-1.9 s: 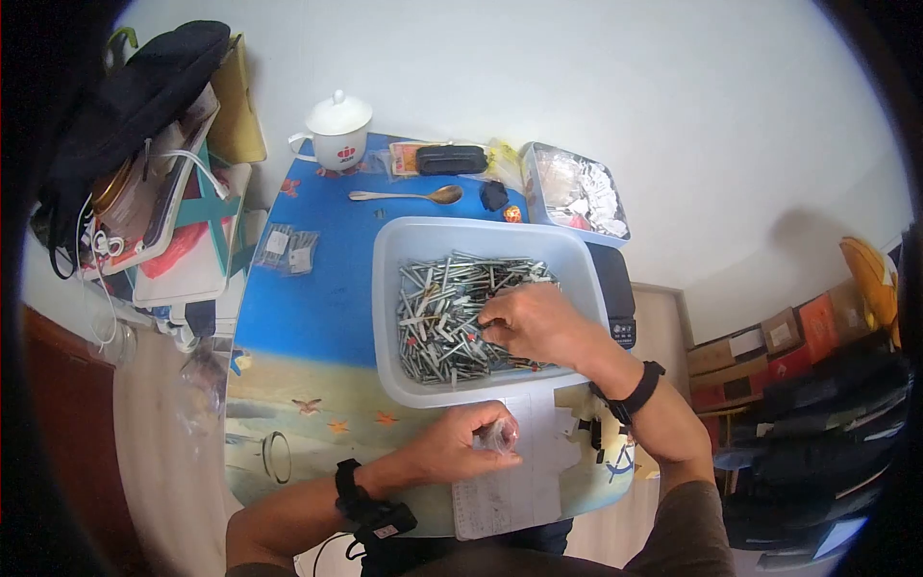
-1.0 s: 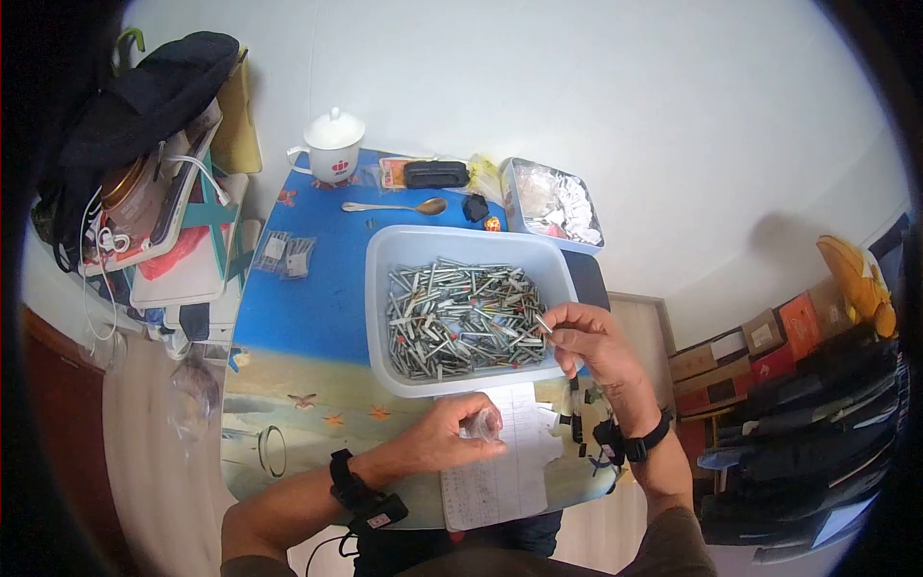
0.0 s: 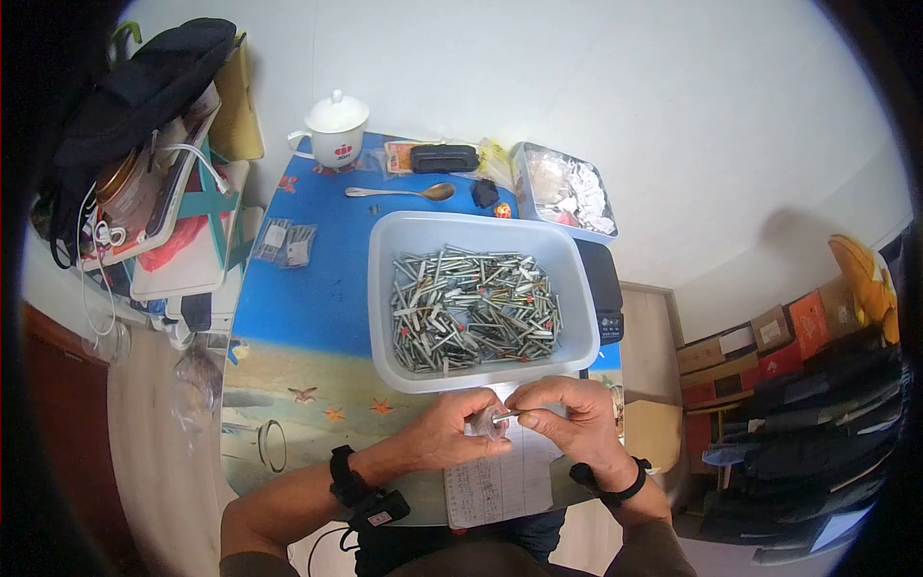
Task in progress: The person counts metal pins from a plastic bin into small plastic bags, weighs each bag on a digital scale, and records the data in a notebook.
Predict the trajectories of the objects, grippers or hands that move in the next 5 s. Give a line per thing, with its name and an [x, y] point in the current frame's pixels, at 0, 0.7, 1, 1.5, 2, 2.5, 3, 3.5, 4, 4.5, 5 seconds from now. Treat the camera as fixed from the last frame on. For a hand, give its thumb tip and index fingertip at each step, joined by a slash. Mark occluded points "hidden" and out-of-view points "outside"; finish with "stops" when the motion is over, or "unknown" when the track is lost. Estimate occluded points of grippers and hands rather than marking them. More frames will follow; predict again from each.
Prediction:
metal pin: hidden hidden [475, 331] [512, 408] [491, 428] hidden hidden hidden hidden hidden hidden
metal pin: hidden hidden hidden hidden hidden hidden hidden [579, 317] [579, 400] [550, 382] [533, 408]
right hand: [520, 420]/[519, 407] [501, 343]/[497, 330] [489, 337]/[479, 325] [537, 406]/[534, 396] [507, 437]/[505, 428] [568, 303]/[561, 296] [567, 301]/[563, 300] [588, 325]/[586, 317] [598, 375]/[580, 386] [551, 389]/[541, 380] [535, 418]/[528, 393]

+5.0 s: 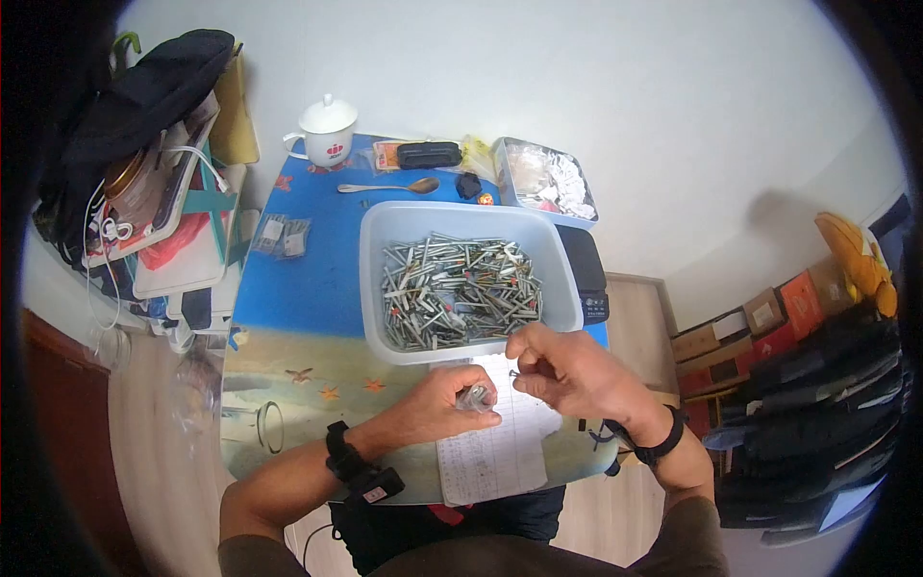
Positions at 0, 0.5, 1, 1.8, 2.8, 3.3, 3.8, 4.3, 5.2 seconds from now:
metal pin: [516, 374] [497, 381] [482, 398] hidden hidden hidden hidden hidden hidden
metal pin: hidden hidden hidden [479, 304] [480, 399] hidden hidden hidden hidden
metal pin: hidden hidden hidden hidden hidden hidden [448, 315] [506, 398] hidden
right hand: [520, 384]/[510, 359] [512, 393]/[501, 383] [503, 406]/[496, 396] [493, 308]/[489, 301] [502, 409]/[502, 398] [469, 326]/[460, 318] [471, 313]/[470, 309] [529, 402]/[530, 396] [496, 289]/[495, 284]

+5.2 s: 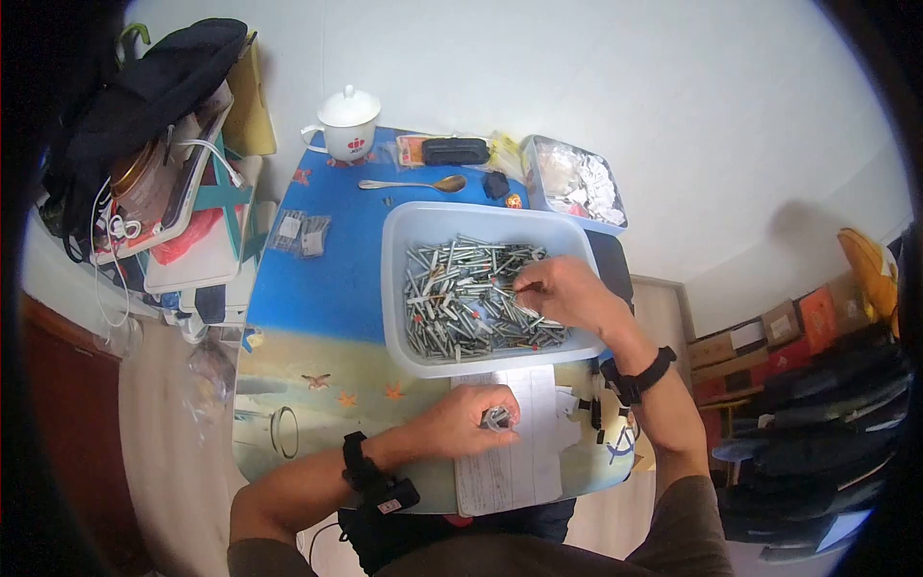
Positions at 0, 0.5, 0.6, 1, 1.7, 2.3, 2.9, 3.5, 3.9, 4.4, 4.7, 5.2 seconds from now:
metal pin: [513, 290] [508, 283] [526, 309] [509, 416] hidden hidden hidden hidden hidden hidden hidden hidden
metal pin: hidden hidden hidden hidden hidden hidden [460, 292] [530, 310] [525, 409] [539, 384] [519, 417] [502, 421]
right hand: [523, 299]/[523, 293] [512, 296]/[514, 296] [521, 303]/[522, 306] [528, 422]/[522, 414] [502, 329]/[496, 324] [457, 292]/[437, 279] [472, 297]/[473, 287] [532, 327]/[517, 304] [529, 414]/[523, 407] [550, 390]/[541, 378] [530, 419]/[521, 403] [518, 426]/[513, 416]

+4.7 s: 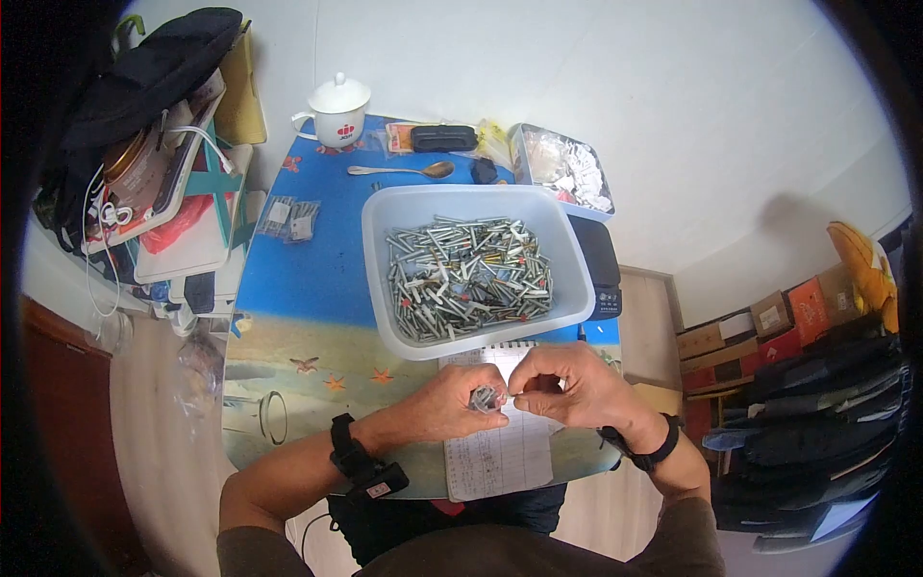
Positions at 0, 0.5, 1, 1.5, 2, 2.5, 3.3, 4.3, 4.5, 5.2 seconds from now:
small clear plastic bag: [485, 398] [482, 402] [482, 403] [484, 402] [485, 401] [484, 401] [492, 401] [554, 521] [558, 525] [589, 506]
metal pin: hidden hidden hidden [456, 308] [504, 321] [492, 392] hidden hidden hidden hidden
left hand: [503, 423]/[499, 400] [503, 424]/[508, 395] [502, 423]/[505, 396] [500, 422]/[498, 403] [502, 423]/[498, 402] [501, 421]/[499, 395] [502, 429]/[512, 390] [553, 533]/[561, 518] [569, 537]/[571, 523] [590, 511]/[594, 501]
right hand: [519, 399]/[509, 383] [507, 406]/[501, 396] [505, 408]/[498, 398] [467, 309]/[473, 302] [528, 327]/[523, 321] [511, 401]/[502, 386] [515, 416]/[510, 408] [572, 521]/[572, 505] [578, 522]/[576, 509] [608, 492]/[603, 480]

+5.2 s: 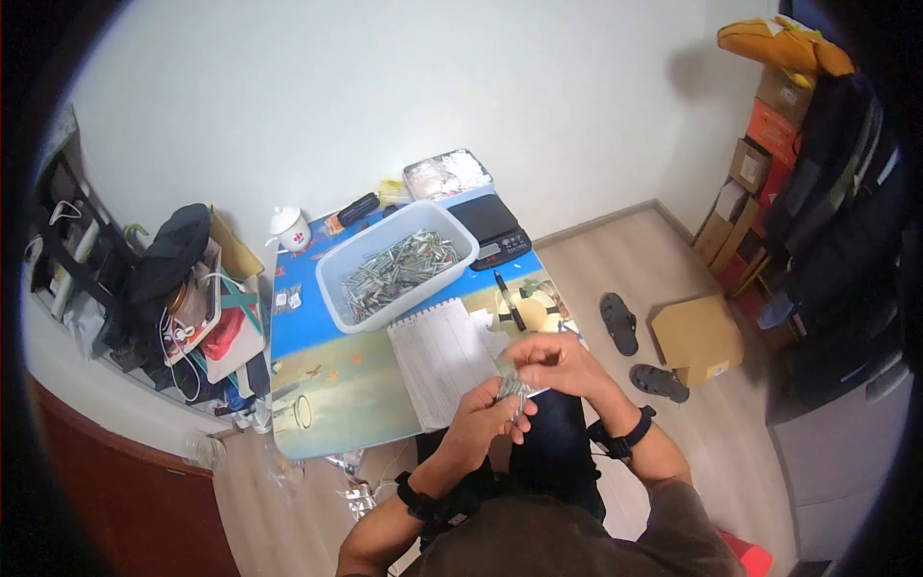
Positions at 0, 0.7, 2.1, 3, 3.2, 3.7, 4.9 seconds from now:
small clear plastic bag: [512, 392] [488, 330] [469, 322] [452, 329] [450, 328] [452, 326] [520, 321]
left hand: [516, 397]/[526, 390] [489, 329]/[495, 335] [469, 328]/[476, 326] [462, 332]/[461, 326] [461, 329]/[458, 324] [463, 336]/[461, 322] [525, 338]/[529, 327]
right hand: [517, 371]/[509, 363] [511, 315]/[498, 288] [532, 265]/[519, 240] [562, 333]/[556, 321] [560, 333]/[554, 322] [559, 334]/[551, 324] [524, 321]/[524, 305]

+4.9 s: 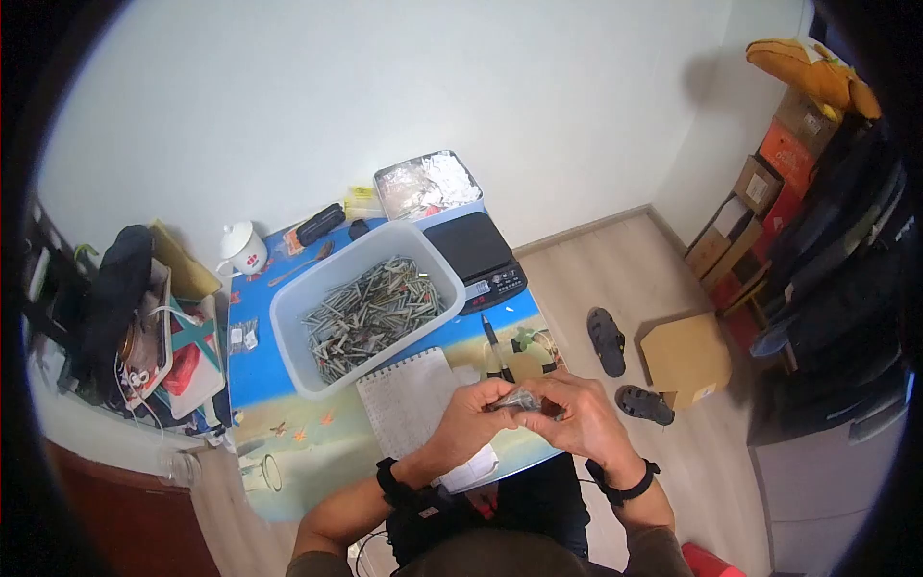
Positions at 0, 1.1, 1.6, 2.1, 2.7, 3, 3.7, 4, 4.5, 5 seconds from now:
small clear plastic bag: [516, 401] [515, 282] [460, 235] [463, 242] stops
left hand: [520, 416]/[524, 402] [499, 386]/[507, 375] [501, 396]/[513, 381] [501, 395]/[511, 382] [502, 396]/[512, 382] [503, 394]/[512, 379] [465, 478]/[466, 447] [450, 467]/[450, 443] [437, 465]/[441, 452] [437, 464]/[441, 453]
right hand: [523, 412]/[525, 391] [536, 268]/[544, 283] [469, 221]/[475, 234] [503, 232]/[507, 240] [567, 466]/[564, 462] [569, 466]/[560, 457] [592, 416]/[587, 409] [520, 393]/[517, 384] [475, 370]/[479, 364] [480, 362]/[470, 352]

